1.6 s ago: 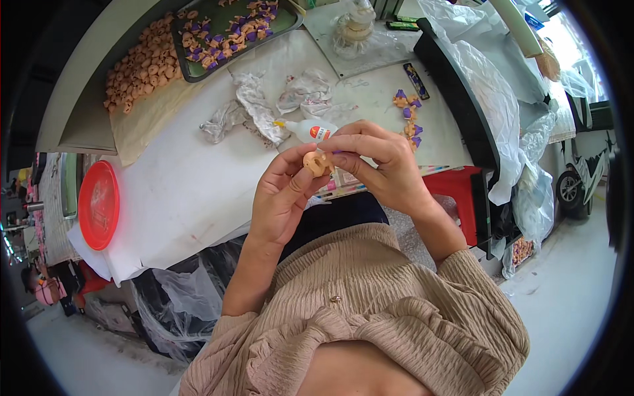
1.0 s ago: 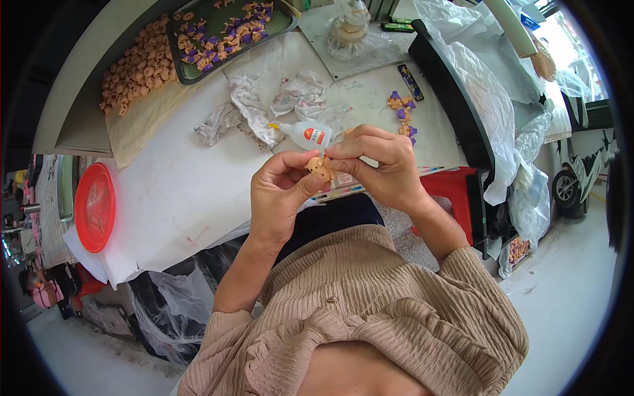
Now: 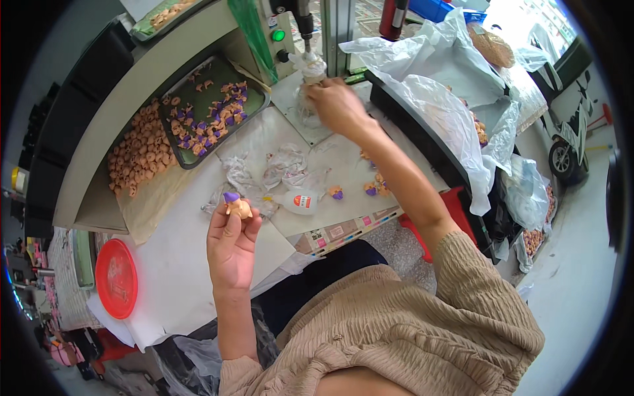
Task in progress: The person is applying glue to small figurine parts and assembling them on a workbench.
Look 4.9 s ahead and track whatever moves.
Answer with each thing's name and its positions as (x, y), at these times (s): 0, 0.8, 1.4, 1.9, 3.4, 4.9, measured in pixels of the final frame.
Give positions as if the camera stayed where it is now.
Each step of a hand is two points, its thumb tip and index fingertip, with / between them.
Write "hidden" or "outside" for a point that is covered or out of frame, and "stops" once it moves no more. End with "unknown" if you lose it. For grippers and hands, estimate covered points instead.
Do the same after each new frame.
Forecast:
white glue bottle with yellow nozzle: (298, 202) (298, 202) (298, 202) (298, 202) (297, 202) (323, 202)
long white press lever: hidden hidden hidden outside (381, 34) (381, 34)
peach and purple figurine: (238, 206) (299, 101) (316, 92) (305, 95) hidden hidden
handful of peach figurine heads: hidden hidden hidden hidden (146, 172) (253, 243)
left hand: (232, 216)/(232, 199) (301, 102)/(299, 101) (319, 98)/(308, 88) (309, 102)/(299, 90) (156, 166)/(148, 166) (244, 229)/(253, 210)
right hand: (319, 101)/(310, 93) (475, 111)/(473, 101) outside outside (315, 217)/(305, 206) (308, 213)/(305, 193)

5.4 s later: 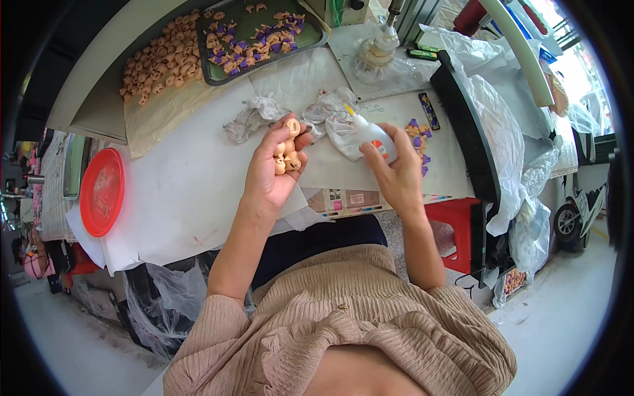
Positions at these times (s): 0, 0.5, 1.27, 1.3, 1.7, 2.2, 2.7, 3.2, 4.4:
white glue bottle with yellow nozzle: (375, 141) (321, 134) (365, 177) (364, 177) (359, 176) (368, 183) (365, 183) (373, 182) (332, 141)
handful of peach figurine heads: (287, 152) (271, 188) (290, 194) (289, 194) (290, 194) (293, 194) (295, 195) (296, 196) (312, 198)
stained white rag: (333, 115) (312, 116) stops
left hand: (287, 129)/(293, 118) (263, 168)/(265, 150) (285, 174)/(291, 156) (285, 174)/(291, 156) (286, 172)/(293, 156) (292, 177)/(295, 157) unknown
right hand: (365, 147)/(377, 128) (312, 138)/(321, 123) (332, 190)/(353, 161) (331, 190)/(352, 160) (329, 188)/(348, 161) (340, 191)/(361, 166) (335, 192)/(356, 168) (345, 190)/(364, 167) (384, 167)/(379, 149)

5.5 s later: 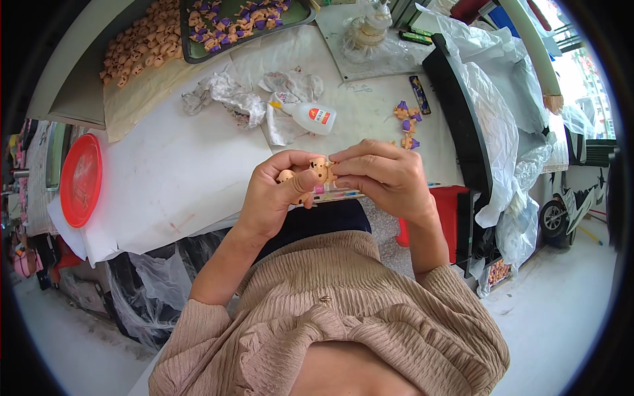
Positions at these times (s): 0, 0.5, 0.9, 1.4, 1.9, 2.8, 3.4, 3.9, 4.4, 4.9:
white glue bottle with yellow nozzle: (313, 117) (313, 117) (313, 117) (313, 117) (313, 117) (313, 117) (313, 117) (313, 117) (317, 123) (365, 129)
long white press lever: (530, 45) (530, 45) hidden hidden hidden hidden hidden (546, 29) (529, 29) (529, 29)
handful of peach figurine heads: (299, 182) (303, 189) (290, 184) (257, 155) (275, 118) (380, 26) (379, 31) (355, 61) (271, 131) (260, 193)
small purple figurine body: (332, 169) (331, 148) (299, 128) (260, 93) (288, 59) (402, 29) (403, 31) hidden hidden hidden
left hand: (314, 173)/(320, 160) (302, 156)/(315, 153) (281, 143)/(304, 127) (247, 116)/(269, 99) (281, 76)/(292, 64) (399, 33)/(390, 22) (398, 43)/(391, 29) (373, 21)/(368, 35) (264, 89)/(288, 75) (264, 184)/(264, 152)
right hand: (344, 180)/(340, 167) (354, 128)/(344, 112) unknown

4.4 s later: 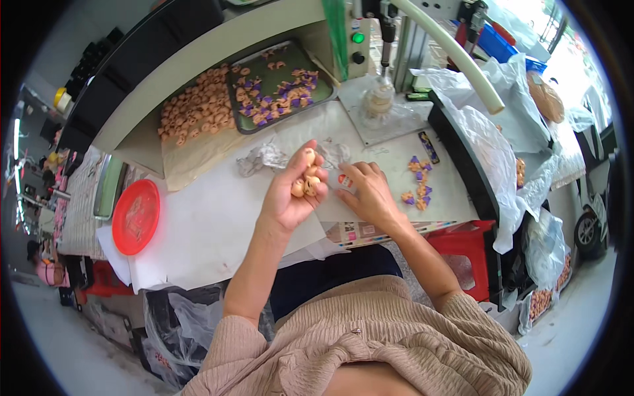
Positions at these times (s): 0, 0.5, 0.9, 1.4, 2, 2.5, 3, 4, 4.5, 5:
white glue bottle with yellow nozzle: (343, 180) (377, 180) (377, 203) (369, 204) (375, 207) (369, 209) (374, 209) (375, 199) (344, 168) (344, 168)
handful of peach figurine heads: (307, 179) (302, 224) (310, 225) (311, 223) (313, 224) (312, 223) (314, 223) (317, 222) (319, 222) (332, 216)
small purple figurine body: (414, 163) (414, 163) (414, 163) (414, 163) (414, 163) (414, 163) (414, 163) (414, 163) (414, 163) (394, 160)
left hand: (301, 154)/(314, 145) (304, 216)/(303, 197) (310, 215)/(313, 198) (311, 210)/(315, 199) (315, 214)/(317, 200) (317, 217)/(315, 199) (318, 217)/(317, 199) (317, 213)/(318, 199) (316, 209)/(322, 196) (331, 205)/(336, 191)
right hand: (342, 193)/(345, 167) (350, 191)/(356, 174) (343, 213)/(357, 195) (342, 209)/(354, 194) (350, 213)/(362, 197) (344, 215)/(357, 199) (350, 214)/(363, 199) (356, 202)/(368, 188) (363, 172)/(367, 161) (389, 164)/(385, 156)

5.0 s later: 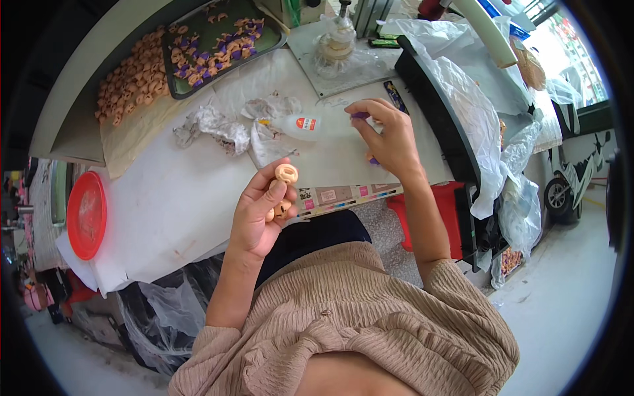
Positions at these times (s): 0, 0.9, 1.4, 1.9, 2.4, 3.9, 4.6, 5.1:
long white press lever: (487, 28) (487, 28) (487, 28) hidden hidden hidden outside outside
handful of peach figurine heads: (281, 197) (270, 192) (263, 188) (258, 203) (244, 190) hidden (306, 64) (242, 154)
small purple figurine body: (361, 115) (312, 170) (304, 168) (265, 154) (250, 139) (345, 40) hidden hidden
left hand: (280, 183)/(285, 162) (292, 191)/(289, 171) (281, 183)/(283, 168) (256, 175)/(266, 152) (245, 160)/(251, 140) (350, 46)/(343, 31) (309, 44)/(308, 37) (232, 129)/(249, 109)
right hand: (358, 123)/(352, 112) (303, 181)/(306, 172) (294, 168)/(293, 159) unknown

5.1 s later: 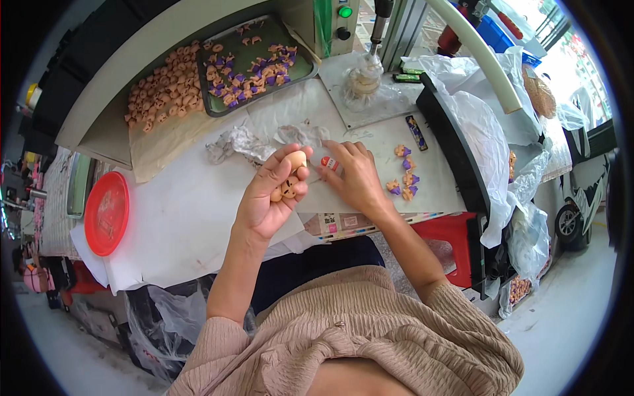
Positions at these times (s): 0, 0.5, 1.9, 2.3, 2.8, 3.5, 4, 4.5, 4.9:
white glue bottle with yellow nozzle: (328, 164) (362, 181) (361, 188) (367, 191) (363, 191) (363, 190) (337, 168) (327, 158) (327, 158)
handful of peach figurine heads: (289, 180) (281, 207) (293, 203) (294, 202) (295, 203) (295, 206) (304, 212) (304, 217) (319, 211)
small purple figurine body: (402, 151) (402, 151) (402, 151) (402, 151) (402, 151) (402, 151) (402, 151) (402, 154) (359, 182)
left hand: (283, 159)/(297, 142) (276, 193)/(285, 176) (283, 184)/(304, 177) (285, 185)/(300, 175) (286, 186)/(302, 176) (284, 187)/(301, 179) (294, 199)/(310, 186) (293, 200)/(311, 191) (314, 197)/(324, 183)
right hand: (325, 168)/(329, 147) (329, 192)/(342, 165) (337, 194)/(351, 175) (340, 196)/(356, 177) (339, 196)/(355, 178) (343, 195)/(358, 180) (336, 170)/(349, 155) (406, 155)/(410, 142) (361, 183)/(362, 171)

